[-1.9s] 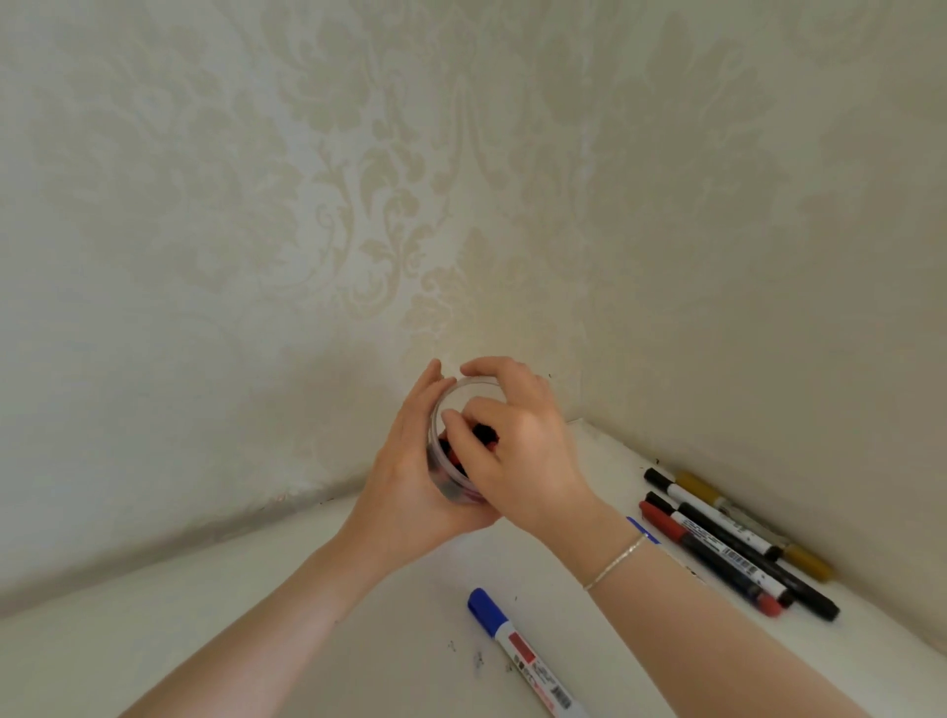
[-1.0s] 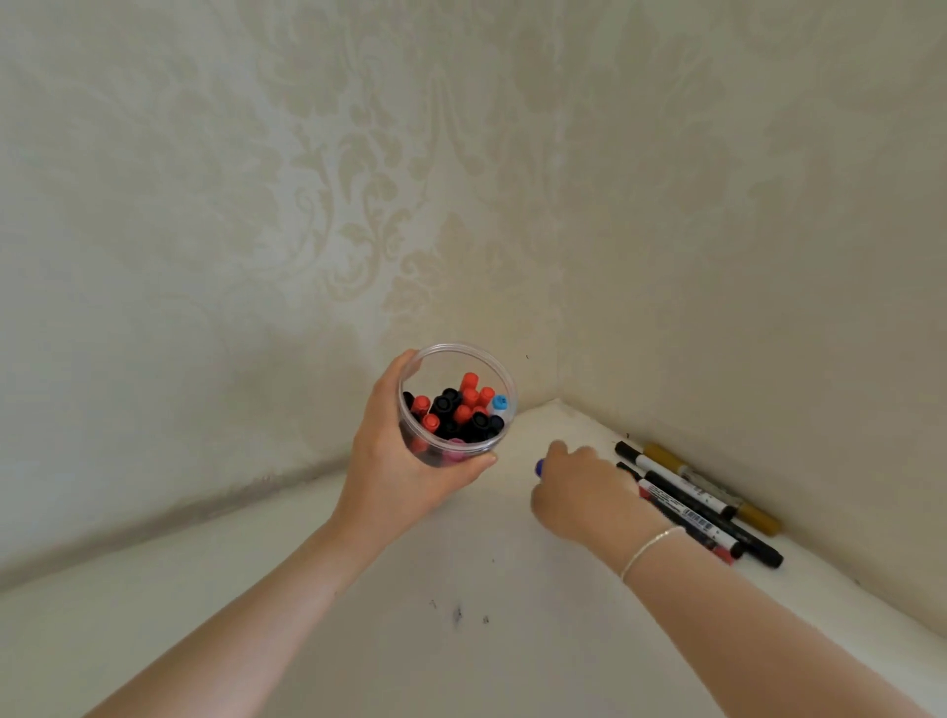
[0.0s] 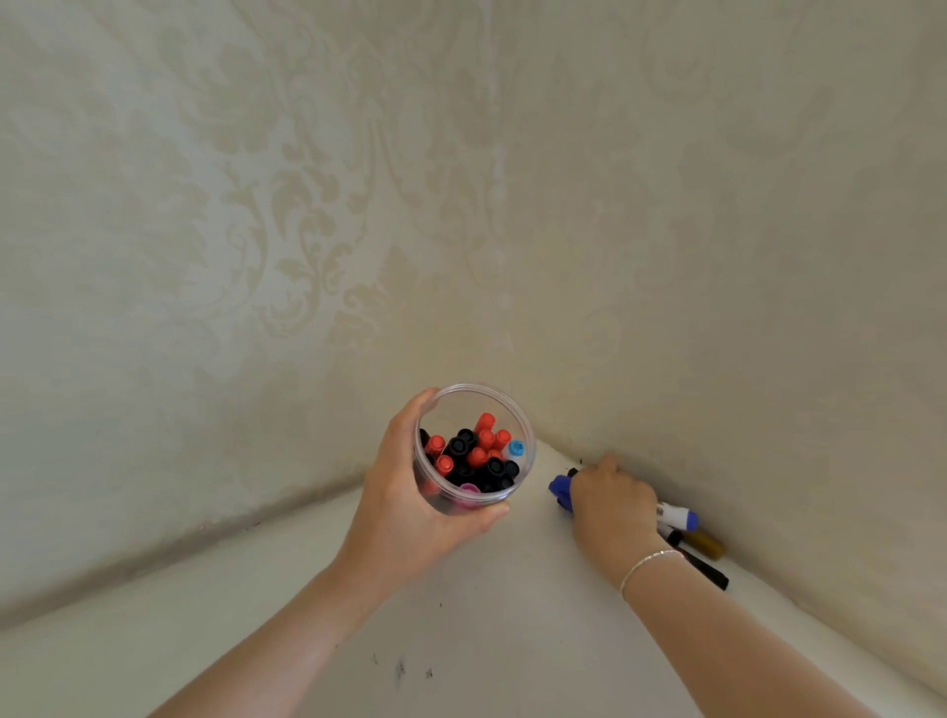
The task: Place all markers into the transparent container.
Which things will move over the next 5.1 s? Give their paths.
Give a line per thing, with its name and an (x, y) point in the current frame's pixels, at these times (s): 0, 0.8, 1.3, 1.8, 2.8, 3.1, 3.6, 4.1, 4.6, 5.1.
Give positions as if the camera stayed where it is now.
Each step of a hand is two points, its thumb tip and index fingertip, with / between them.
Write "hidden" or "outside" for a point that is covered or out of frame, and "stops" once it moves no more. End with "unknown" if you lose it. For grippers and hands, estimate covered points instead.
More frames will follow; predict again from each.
transparent plastic container: (475, 449) (448, 446) (445, 439) (448, 443) (440, 448) (431, 449) (434, 450) (437, 438) (435, 457) (437, 438)
blue-capped marker with red label: (629, 505) (551, 286) (516, 285) (475, 301) (453, 313) (429, 344) (436, 348) (460, 334) (393, 366) (442, 327)
blue-capped marker with gold label: (577, 505) (527, 271) (492, 270) (447, 307) (425, 322) (398, 352) (405, 349) (433, 306) (350, 334) (432, 287)
red-capped dark marker: hidden (503, 361) (456, 364) (427, 393) (419, 394) (407, 411) (411, 409) (412, 399) hidden hidden
white barcode marker with black cap: hidden (503, 325) (449, 310) (436, 336) (433, 316) (411, 340) hidden hidden hidden (411, 408)
left hand: (500, 513)/(449, 397) (477, 509)/(421, 394) (477, 497)/(419, 386) (472, 506)/(423, 397) (481, 499)/(417, 383) (473, 493)/(411, 384) (473, 495)/(411, 384) (476, 494)/(413, 383) (475, 493)/(421, 391) (466, 493)/(406, 388)
right hand: (596, 499)/(592, 485) (515, 278)/(530, 277) (475, 266)/(497, 272) (440, 306)/(457, 308) (437, 323)/(453, 316) (419, 360)/(452, 365) (415, 361)/(450, 374) (437, 320)/(478, 358) (397, 362)/(416, 372) (430, 284)/(452, 316)

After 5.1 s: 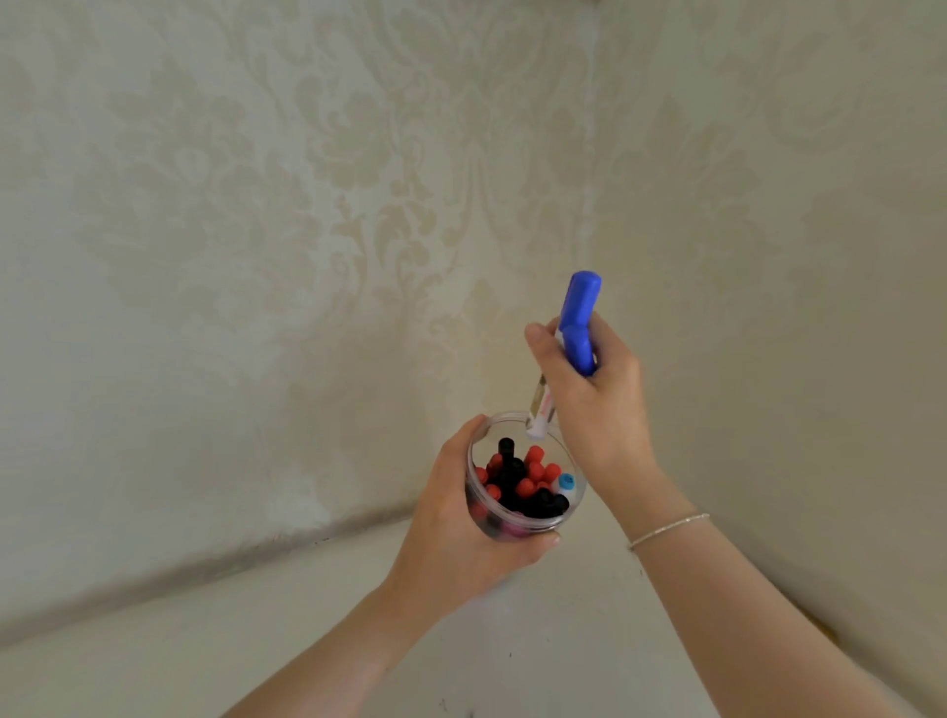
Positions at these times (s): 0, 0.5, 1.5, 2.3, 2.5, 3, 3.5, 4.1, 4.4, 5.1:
transparent plastic container: (524, 480) (513, 484) (521, 488) (500, 494) (505, 495) (577, 487) (625, 493) (580, 495) (587, 489) (553, 486)
blue-capped marker with red label: (564, 376) (536, 413) (526, 396) (492, 446) (509, 449) (556, 459) (609, 465) (573, 455) (575, 458) hidden
blue-capped marker with gold label: (564, 338) (499, 425) (489, 464) (481, 463) (487, 461) (540, 470) (591, 474) (555, 464) (557, 468) (525, 462)
white barcode marker with black cap: (506, 449) (509, 449) (516, 449) (547, 451) (555, 452) (574, 453) (629, 457) (591, 448) (593, 451) hidden
all-black marker: (821, 655) (821, 655) (821, 655) (821, 655) (821, 655) (821, 655) (821, 655) (753, 606) (726, 579) (674, 388)
slim white marker with black ends: (764, 597) (764, 597) (764, 597) (764, 597) (764, 597) (764, 597) (764, 597) (755, 613) (750, 621) (620, 413)
left hand: (551, 542)/(495, 425) (553, 537)/(490, 417) (550, 546)/(496, 425) (548, 538)/(488, 417) (553, 538)/(494, 420) (605, 561)/(547, 430) (658, 570)/(600, 431) (622, 546)/(555, 419) (622, 562)/(561, 427) (588, 543)/(537, 419)
right hand: (535, 325)/(553, 357) (486, 403)/(506, 385) (511, 356)/(536, 386) (501, 423)/(482, 431) (506, 434)/(479, 425) (671, 476)/(669, 463) (699, 574)/(694, 544) (647, 556)/(652, 528) (637, 549)/(646, 538) (582, 352)/(593, 370)

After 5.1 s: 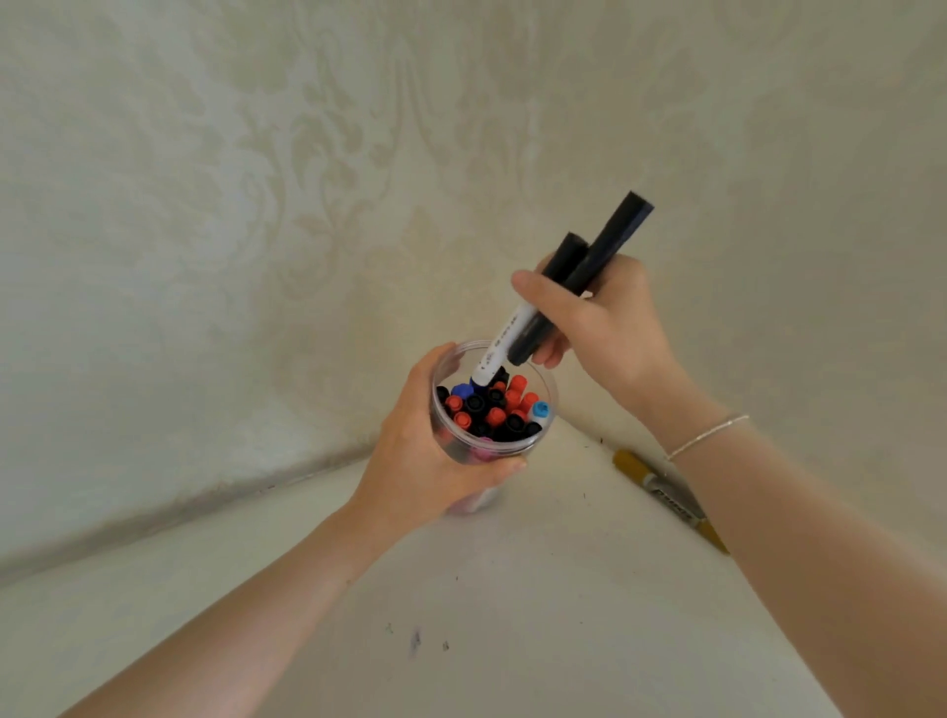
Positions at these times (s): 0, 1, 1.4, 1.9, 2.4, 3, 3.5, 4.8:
transparent plastic container: (490, 415) (497, 415) (501, 421) (492, 422) (492, 426) (537, 419) (516, 421) (500, 439)
blue-capped marker with red label: hidden (486, 382) (488, 389) hidden hidden (527, 392) (507, 392) hidden
blue-capped marker with gold label: (462, 392) (469, 390) (470, 397) (476, 390) (490, 395) (508, 401) (489, 401) hidden
all-black marker: (580, 277) (512, 309) (481, 316) (485, 346) hidden hidden hidden hidden
slim white marker with black ends: (527, 312) (467, 338) (443, 340) (457, 349) (509, 358) (587, 371) hidden hidden
gold marker with grey barrel: (675, 502) (675, 502) (675, 502) hidden hidden (625, 467) (628, 222) (456, 341)
left hand: (526, 467)/(472, 347) (530, 470)/(482, 337) (532, 479)/(479, 358) (536, 471)/(468, 333) (547, 476)/(482, 333) (561, 492)/(516, 349) (538, 501)/(504, 368) (524, 488)/(495, 393)
right hand: (515, 273)/(529, 293) (492, 334)/(487, 332) (490, 336)/(480, 337) (478, 340)/(469, 347) (485, 372)/(487, 382) (629, 478)/(624, 463) (614, 237)/(672, 130) (474, 333)/(473, 325)

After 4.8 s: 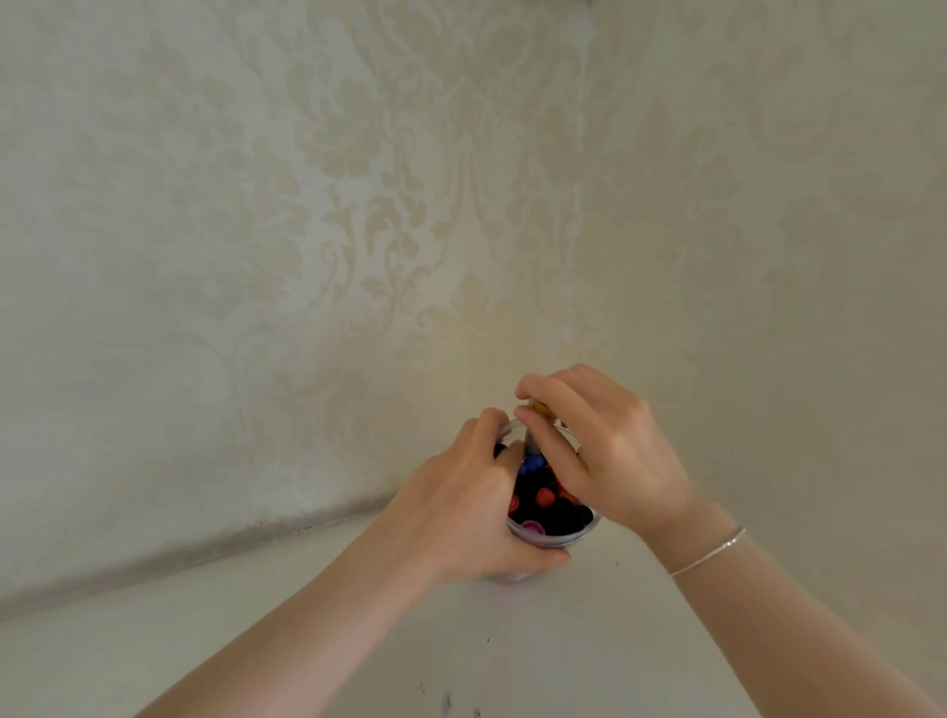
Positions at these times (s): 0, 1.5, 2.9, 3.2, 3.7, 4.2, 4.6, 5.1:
transparent plastic container: (542, 500) (521, 496) (480, 496) (457, 482) (463, 477) (467, 487) stops
gold marker with grey barrel: (537, 425) (508, 427) (462, 391) (453, 385) (476, 391) (487, 403) (496, 417) (493, 413)
left hand: (565, 553)/(537, 455) (546, 543)/(508, 457) (494, 554)/(469, 429) (484, 549)/(435, 426) (489, 555)/(435, 418) (485, 571)/(450, 425) (481, 572)/(446, 426) (479, 568)/(433, 432)
right hand: (526, 399)/(524, 391) (501, 403)/(511, 397) (465, 381)/(472, 382) (465, 392)/(468, 376) (488, 392)/(487, 380) (489, 413)/(489, 401) (500, 424)/(497, 416) (502, 419)/(495, 406)

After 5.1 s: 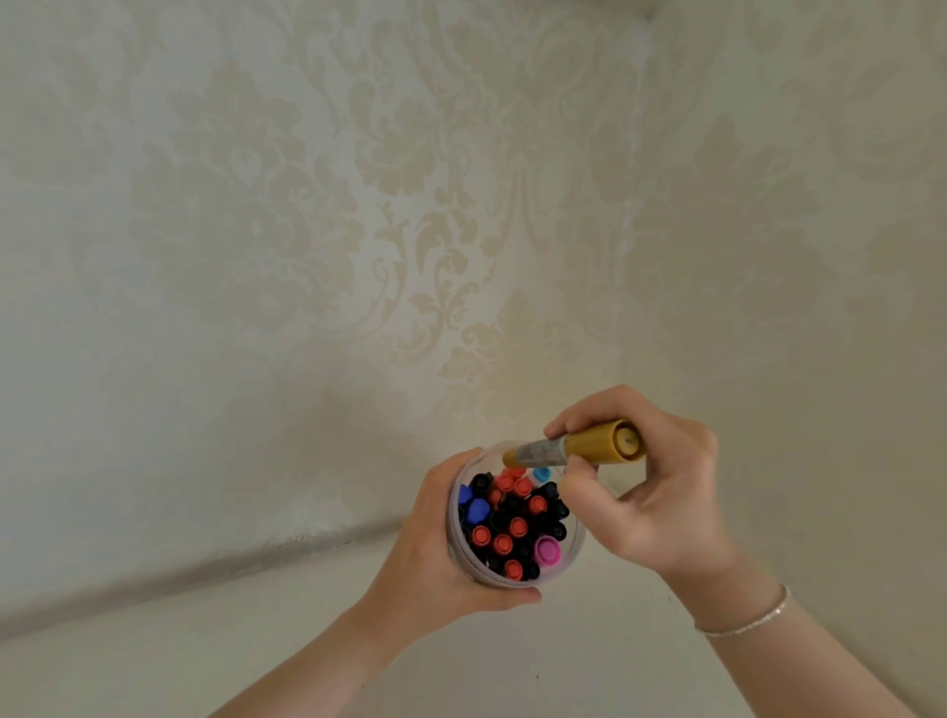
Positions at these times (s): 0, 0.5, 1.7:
gold marker with grey barrel: (571, 447) (524, 452) (508, 451)
left hand: (534, 601)/(486, 456) (548, 588)/(497, 446) (562, 551)/(510, 440)
right hand: (576, 452)/(565, 437) (528, 465)/(522, 425) (560, 414)/(524, 419)

